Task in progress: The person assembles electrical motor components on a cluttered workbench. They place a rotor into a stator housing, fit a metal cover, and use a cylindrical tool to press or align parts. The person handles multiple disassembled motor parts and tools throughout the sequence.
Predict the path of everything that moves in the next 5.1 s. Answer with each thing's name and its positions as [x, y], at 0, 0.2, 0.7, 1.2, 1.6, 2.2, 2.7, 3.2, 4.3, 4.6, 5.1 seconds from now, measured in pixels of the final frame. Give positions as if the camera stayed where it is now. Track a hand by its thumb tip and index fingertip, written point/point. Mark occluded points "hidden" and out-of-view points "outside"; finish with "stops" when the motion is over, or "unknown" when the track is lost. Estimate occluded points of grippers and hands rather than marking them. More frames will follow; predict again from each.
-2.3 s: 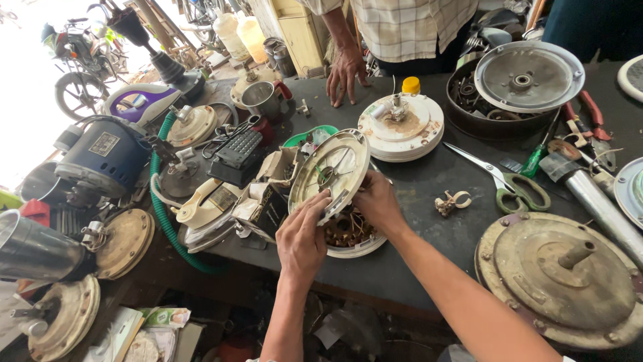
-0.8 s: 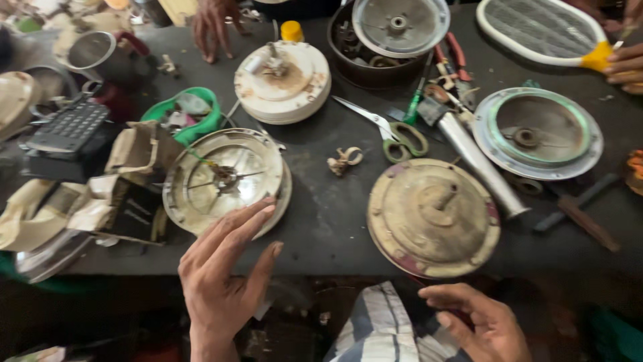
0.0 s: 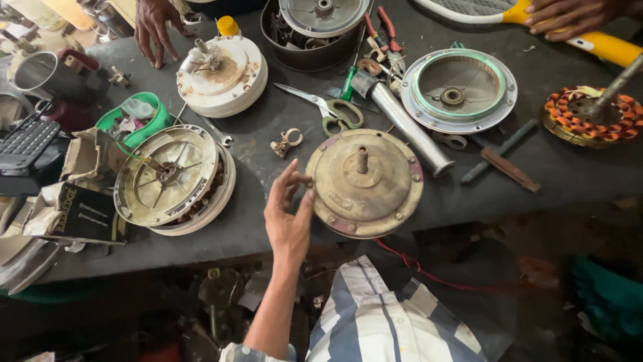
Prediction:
dusty beige fan motor with maroon patches: [363, 181] [363, 181] [363, 181] [363, 181] [363, 181] [363, 181] [366, 176] [363, 174] [363, 169] [362, 168] [357, 168]
left hand: [316, 193]/[298, 161] [315, 184]/[299, 154] [304, 183]/[286, 154] [310, 179]/[293, 148] [314, 169]/[299, 136] [316, 188]/[300, 160] [315, 187]/[298, 156] [327, 205]/[307, 166] [326, 203]/[308, 172] [323, 202]/[303, 167] [321, 203]/[301, 168]
right hand: [465, 241]/[462, 221] [463, 246]/[461, 227] [462, 265]/[460, 246] [451, 230]/[450, 214] [455, 226]/[454, 211] [584, 160]/[604, 133] [405, 215]/[406, 204] [413, 195]/[416, 182] [417, 192]/[419, 179] [416, 192]/[420, 182] [412, 191]/[416, 182]

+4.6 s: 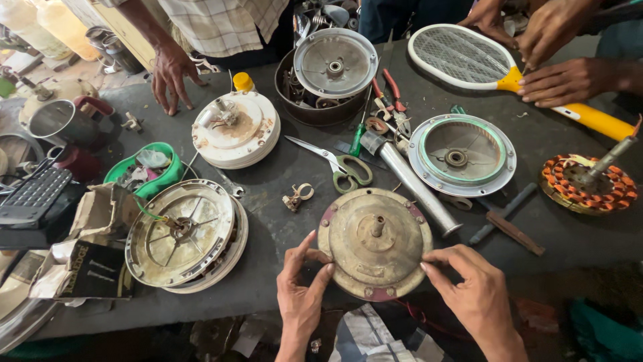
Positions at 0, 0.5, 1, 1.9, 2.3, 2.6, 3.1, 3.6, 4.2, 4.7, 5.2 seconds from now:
left hand: [333, 269]/[314, 233] [330, 269]/[312, 233] [334, 269]/[317, 232] [296, 206]/[300, 183] [351, 304]/[340, 260] [389, 342]/[379, 287] [382, 290]/[331, 249] [335, 207]/[334, 183] [344, 194]/[353, 170] [337, 188]/[351, 169] [335, 187]/[351, 170]
right hand: [426, 264]/[430, 254] [422, 264]/[427, 255] [425, 268]/[429, 258] [428, 264]/[433, 255] [403, 323]/[402, 303] [404, 338]/[405, 323] [440, 227]/[429, 215] [439, 272]/[439, 259] [430, 255]/[432, 239] [424, 259]/[422, 245] [424, 255]/[426, 242]

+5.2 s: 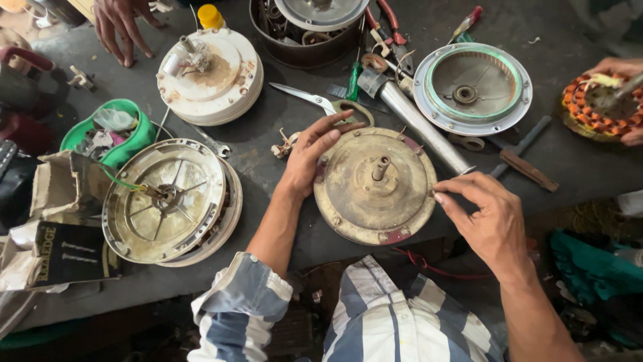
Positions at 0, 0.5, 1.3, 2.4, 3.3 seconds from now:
left hand: [337, 133]/[351, 113] [335, 132]/[350, 115] [322, 124]/[348, 114] stops

